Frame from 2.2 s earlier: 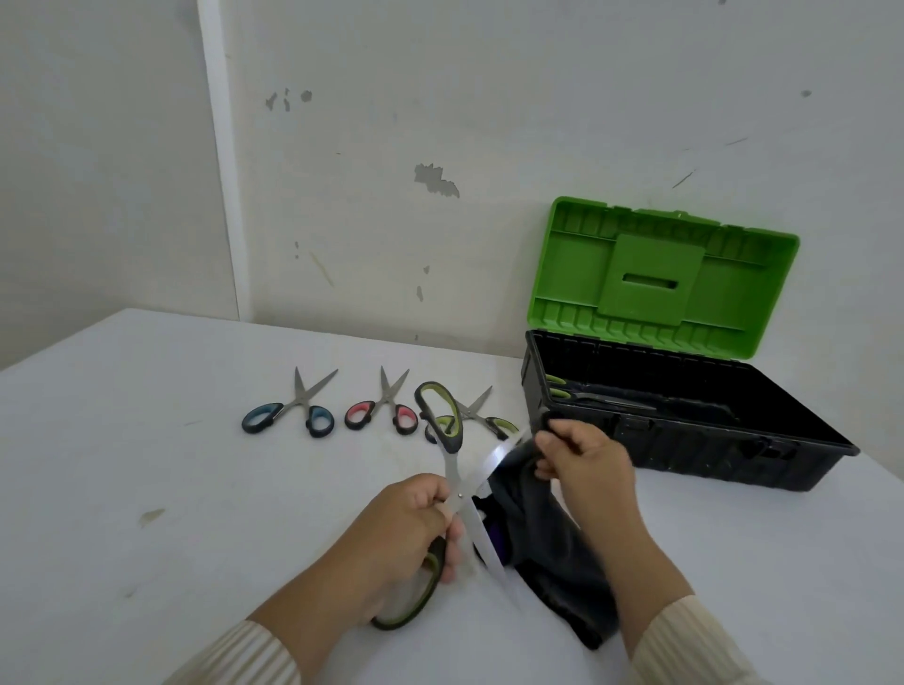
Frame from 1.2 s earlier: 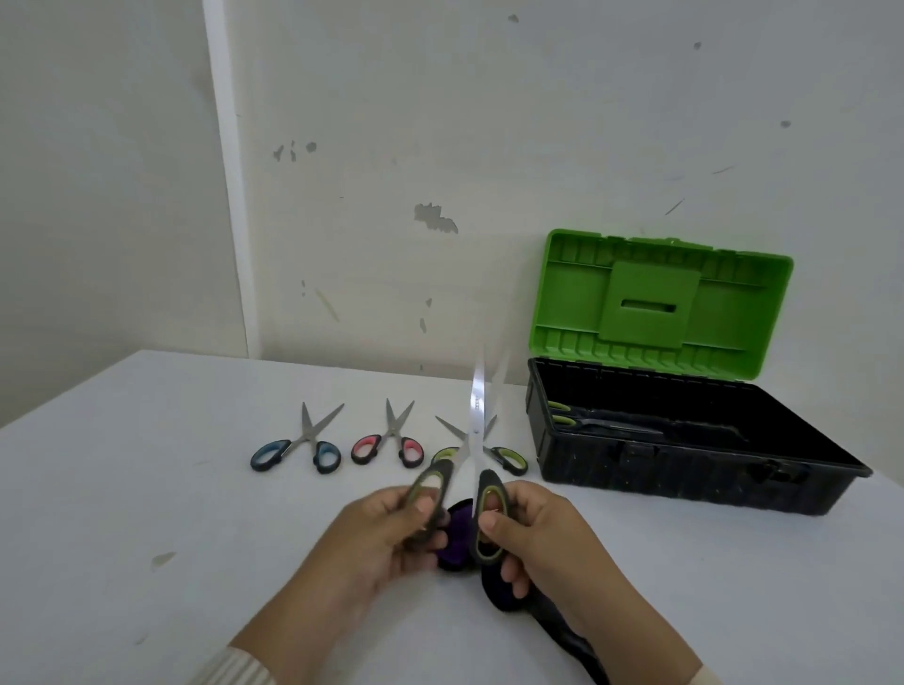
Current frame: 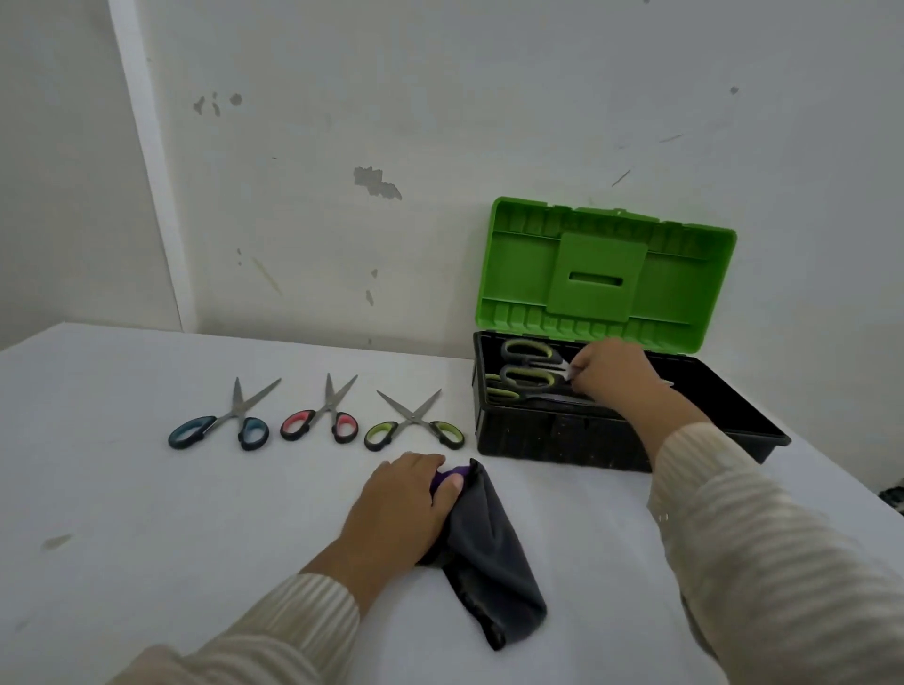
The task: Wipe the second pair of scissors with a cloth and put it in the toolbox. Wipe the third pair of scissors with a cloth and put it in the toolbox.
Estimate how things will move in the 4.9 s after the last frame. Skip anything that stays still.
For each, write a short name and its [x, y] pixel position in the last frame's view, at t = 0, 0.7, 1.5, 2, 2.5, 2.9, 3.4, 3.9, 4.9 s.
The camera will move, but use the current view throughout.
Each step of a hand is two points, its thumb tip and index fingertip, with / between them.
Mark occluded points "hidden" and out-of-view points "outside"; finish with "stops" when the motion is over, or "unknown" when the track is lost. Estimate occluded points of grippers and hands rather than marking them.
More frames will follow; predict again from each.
large green-and-black scissors: [562, 370] [523, 393] stops
smaller green-and-black scissors: [412, 419] [412, 419] [369, 387] [349, 480] [386, 513] [390, 514] [397, 514] [386, 497] [355, 467]
dark grey and purple cloth: [483, 548] [483, 548] [453, 536] [468, 539] [420, 521] [410, 535] [479, 538] [471, 542] [428, 557]
left hand: [455, 468]/[445, 447] [431, 443]/[428, 431] [360, 404]/[365, 386] [335, 489]/[346, 492] [380, 504]/[370, 535] [385, 507]/[371, 540] [383, 511]/[383, 536] [374, 497]/[374, 523] [361, 472]/[375, 486]
right hand: [581, 375]/[575, 382] [488, 412]/[481, 420] [444, 480]/[448, 474] [469, 468]/[473, 430] [406, 475]/[398, 474] [413, 485]/[401, 493] [505, 443]/[494, 436] [471, 467]/[452, 461] [379, 526]/[385, 534]

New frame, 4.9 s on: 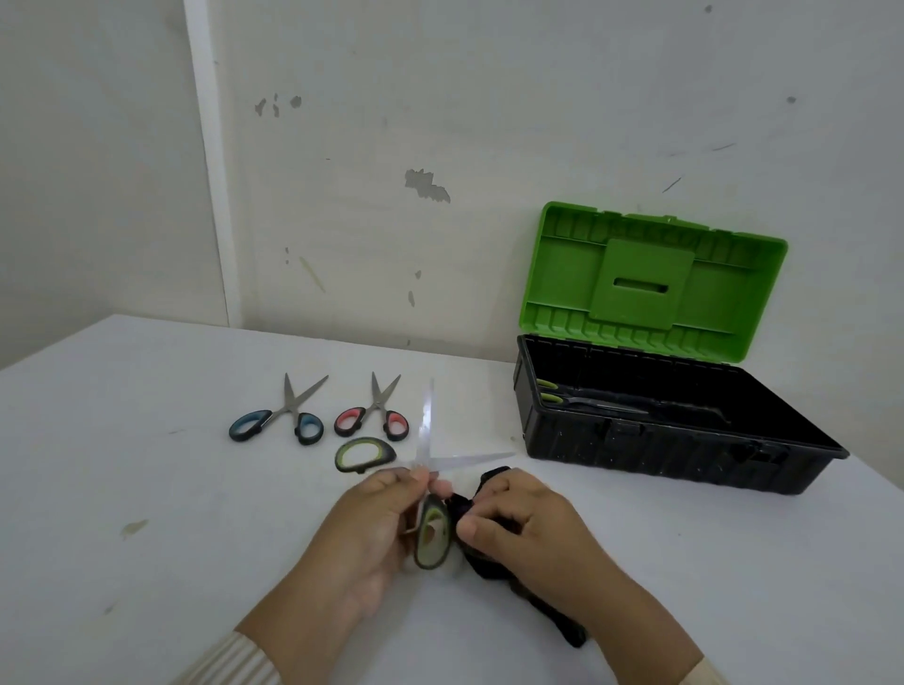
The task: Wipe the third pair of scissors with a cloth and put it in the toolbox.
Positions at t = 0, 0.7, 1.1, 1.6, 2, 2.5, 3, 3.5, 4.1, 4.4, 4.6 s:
smaller green-and-black scissors: [422, 465] [459, 489] [457, 498] [455, 496] [450, 483] [443, 466] [438, 481] [457, 506] [463, 516] [460, 512] [461, 521]
dark grey and purple cloth: [497, 558] [485, 542] [481, 544] [541, 539] [472, 550] [532, 559] [514, 561] [479, 543] [527, 546] [478, 545] [523, 548]
left hand: [429, 470]/[443, 485] [451, 512]/[470, 533] [445, 506]/[458, 537] [442, 501]/[460, 532] [443, 509]/[461, 531] [428, 476]/[437, 461] [439, 484]/[434, 495] [452, 512]/[446, 543] [458, 516]/[441, 542] [454, 512]/[441, 535] [456, 519]/[440, 543]
right hand: [454, 524]/[460, 533] [474, 475]/[467, 468] [470, 483]/[462, 477] [573, 445]/[576, 435] [461, 501]/[449, 498] [531, 441]/[505, 472] [490, 494]/[482, 498] [473, 482]/[463, 469] [525, 453]/[514, 450] [481, 492]/[472, 486] [522, 459]/[511, 457]

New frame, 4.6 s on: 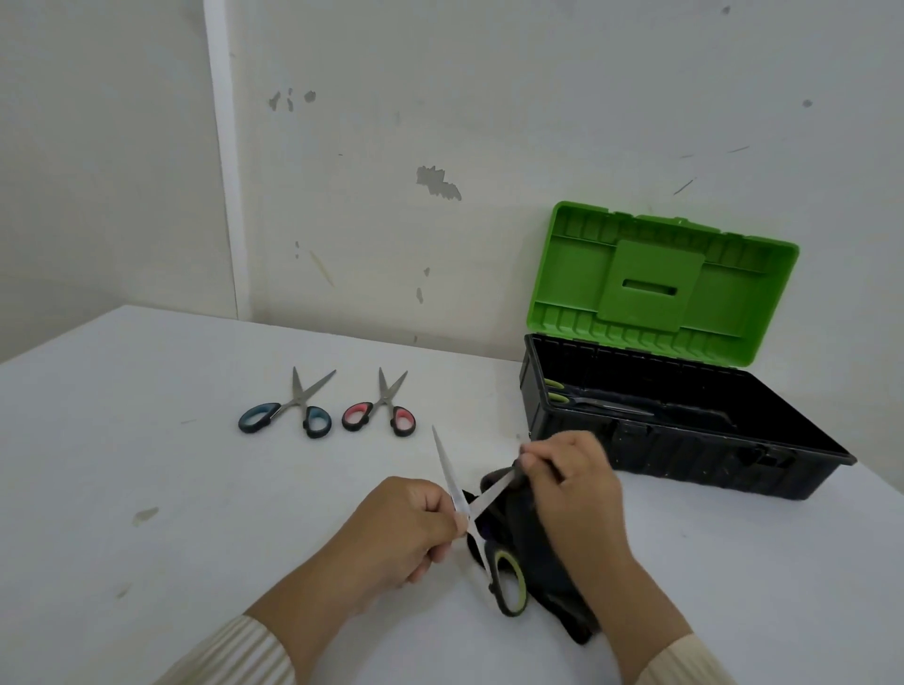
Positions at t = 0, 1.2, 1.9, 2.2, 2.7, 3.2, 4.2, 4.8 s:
smaller green-and-black scissors: [469, 516] [455, 485] [462, 487] [466, 494] [462, 492] [441, 471] [467, 441] [482, 450]
dark grey and purple cloth: [530, 544] [532, 531] [490, 543] [501, 542] [496, 542] [532, 539] [496, 536] [496, 536]
left hand: [464, 513]/[449, 537] [449, 484]/[460, 513] [452, 499]/[471, 515] [448, 502]/[466, 516] [448, 504]/[463, 515] [429, 477]/[447, 485] [415, 440]/[423, 428] [465, 483]/[488, 484]
right hand: [530, 456]/[519, 454] [526, 465]/[530, 423] [479, 488]/[463, 477] [496, 474]/[487, 466] [486, 485]/[477, 474] [541, 451]/[536, 444] [476, 491]/[470, 484] [486, 472]/[482, 490]

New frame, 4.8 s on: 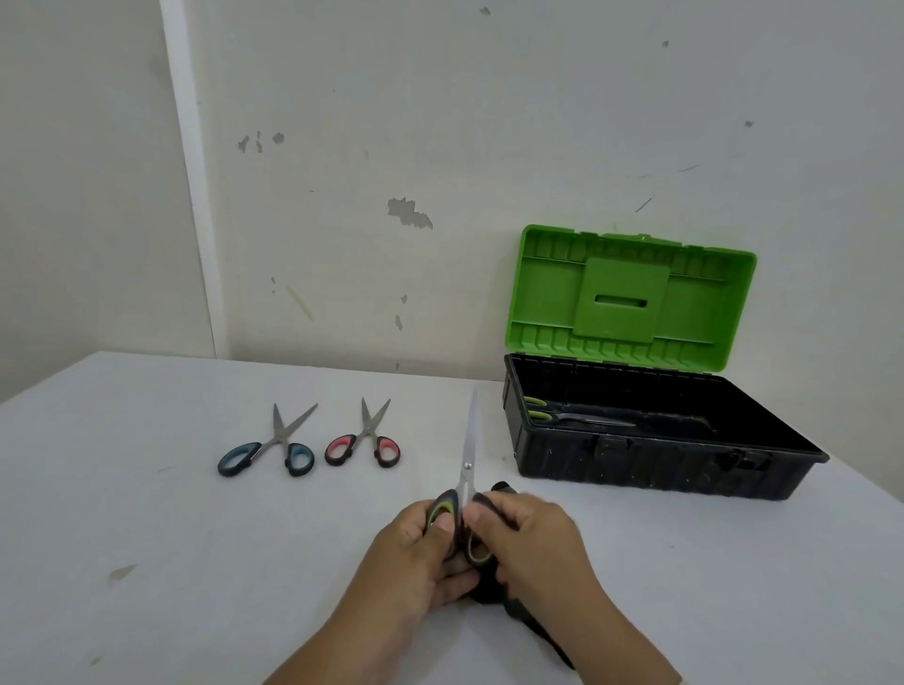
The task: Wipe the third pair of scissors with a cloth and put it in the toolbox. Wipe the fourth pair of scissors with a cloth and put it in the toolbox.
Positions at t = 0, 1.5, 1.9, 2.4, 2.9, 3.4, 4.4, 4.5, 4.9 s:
smaller green-and-black scissors: [466, 477] hidden [680, 427] stops
red-and-black scissors: [367, 432] [367, 432] [367, 432] [367, 432] [371, 427] [407, 461] [450, 535] [450, 531] [446, 529]
dark grey and purple cloth: [497, 589] [497, 589] [497, 589] [473, 567] [473, 558] [473, 572] [477, 553] [479, 551] [474, 565]
left hand: [449, 513]/[473, 513] [658, 522]/[617, 486] [596, 484]/[618, 468] [384, 448]/[373, 433] [351, 431]/[342, 424] [402, 482]/[411, 484] [443, 527]/[439, 554] [443, 526]/[439, 554] [446, 520]/[435, 551]
right hand: [469, 501]/[466, 519] [685, 424]/[685, 431] [641, 409]/[622, 406] [479, 507]/[479, 481] [494, 497]/[472, 496] [459, 489]/[453, 498] [455, 496]/[445, 496] [462, 489]/[451, 490] [457, 502]/[445, 497]

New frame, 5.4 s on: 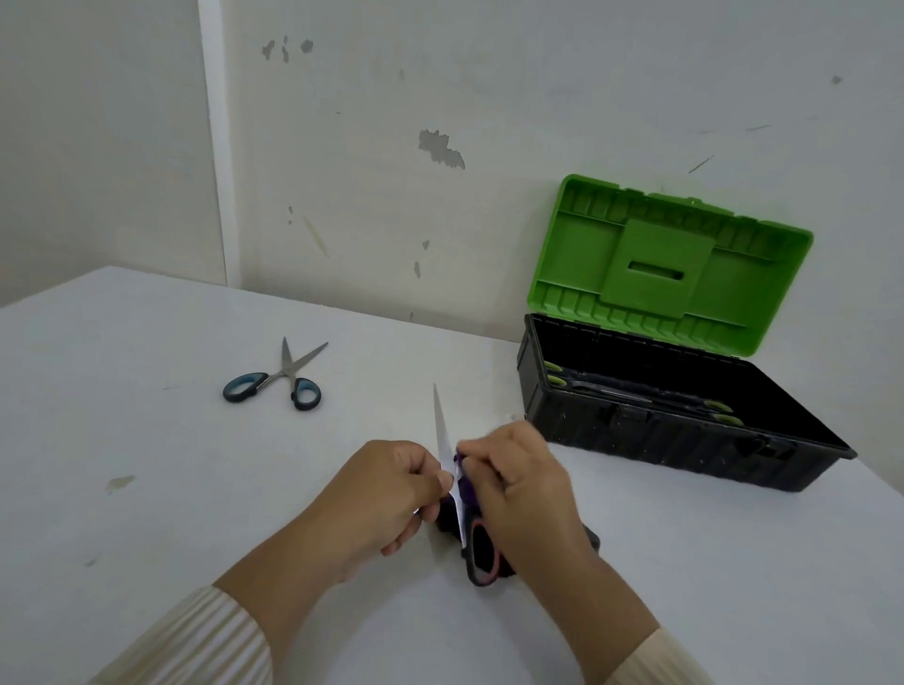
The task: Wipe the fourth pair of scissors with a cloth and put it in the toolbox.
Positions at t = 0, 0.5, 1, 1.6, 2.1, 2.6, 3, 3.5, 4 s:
red-and-black scissors: [452, 477] [435, 449] [433, 441] [451, 472] [455, 473] [454, 472] [457, 471] [457, 450] [448, 457]
dark grey and purple cloth: [473, 516] [480, 547] [481, 547] [480, 520] [479, 521] [529, 493] [519, 497] [501, 527] [488, 532]
left hand: [447, 473]/[434, 499] [432, 451]/[433, 471] [451, 447]/[467, 462] [438, 490]/[450, 507] [439, 488]/[451, 509] [435, 484]/[444, 507] [436, 480]/[440, 505] [440, 457]/[447, 447] [450, 466]/[446, 483]
right hand: [473, 454]/[456, 447] [453, 483]/[462, 504] [450, 477]/[453, 488] [476, 446]/[454, 441] [474, 461]/[454, 457] [567, 412]/[561, 397] [538, 420]/[529, 417] [488, 452]/[490, 484] [478, 492]/[475, 499]

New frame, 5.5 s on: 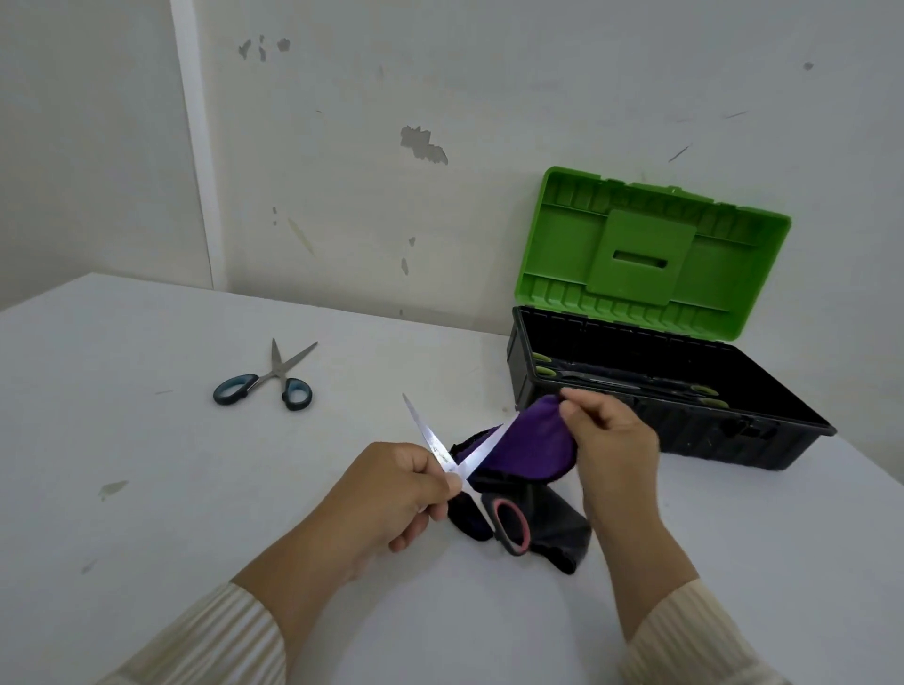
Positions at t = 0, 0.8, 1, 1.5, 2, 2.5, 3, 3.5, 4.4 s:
red-and-black scissors: [458, 476] [433, 447] [447, 424] [420, 435] [443, 460] [455, 463] [445, 460] [451, 464] [413, 411]
dark grey and purple cloth: [525, 477] [485, 512] [493, 507] [476, 510] [503, 480] [487, 494] [526, 478] [485, 498] [475, 516]
left hand: [457, 481]/[436, 504] [431, 451]/[428, 467] [415, 419]/[430, 432] [428, 440]/[432, 444] [453, 482]/[450, 476] [442, 481]/[452, 483] [437, 470]/[451, 474] [437, 479]/[450, 479] [409, 411]/[411, 406]
right hand: [562, 402]/[557, 388] [463, 471]/[468, 486] [478, 448]/[483, 475] [451, 455]/[457, 482] [501, 431]/[493, 411] [479, 440]/[459, 440] [559, 406]/[558, 392] [483, 435]/[466, 429] [436, 456]/[425, 460]

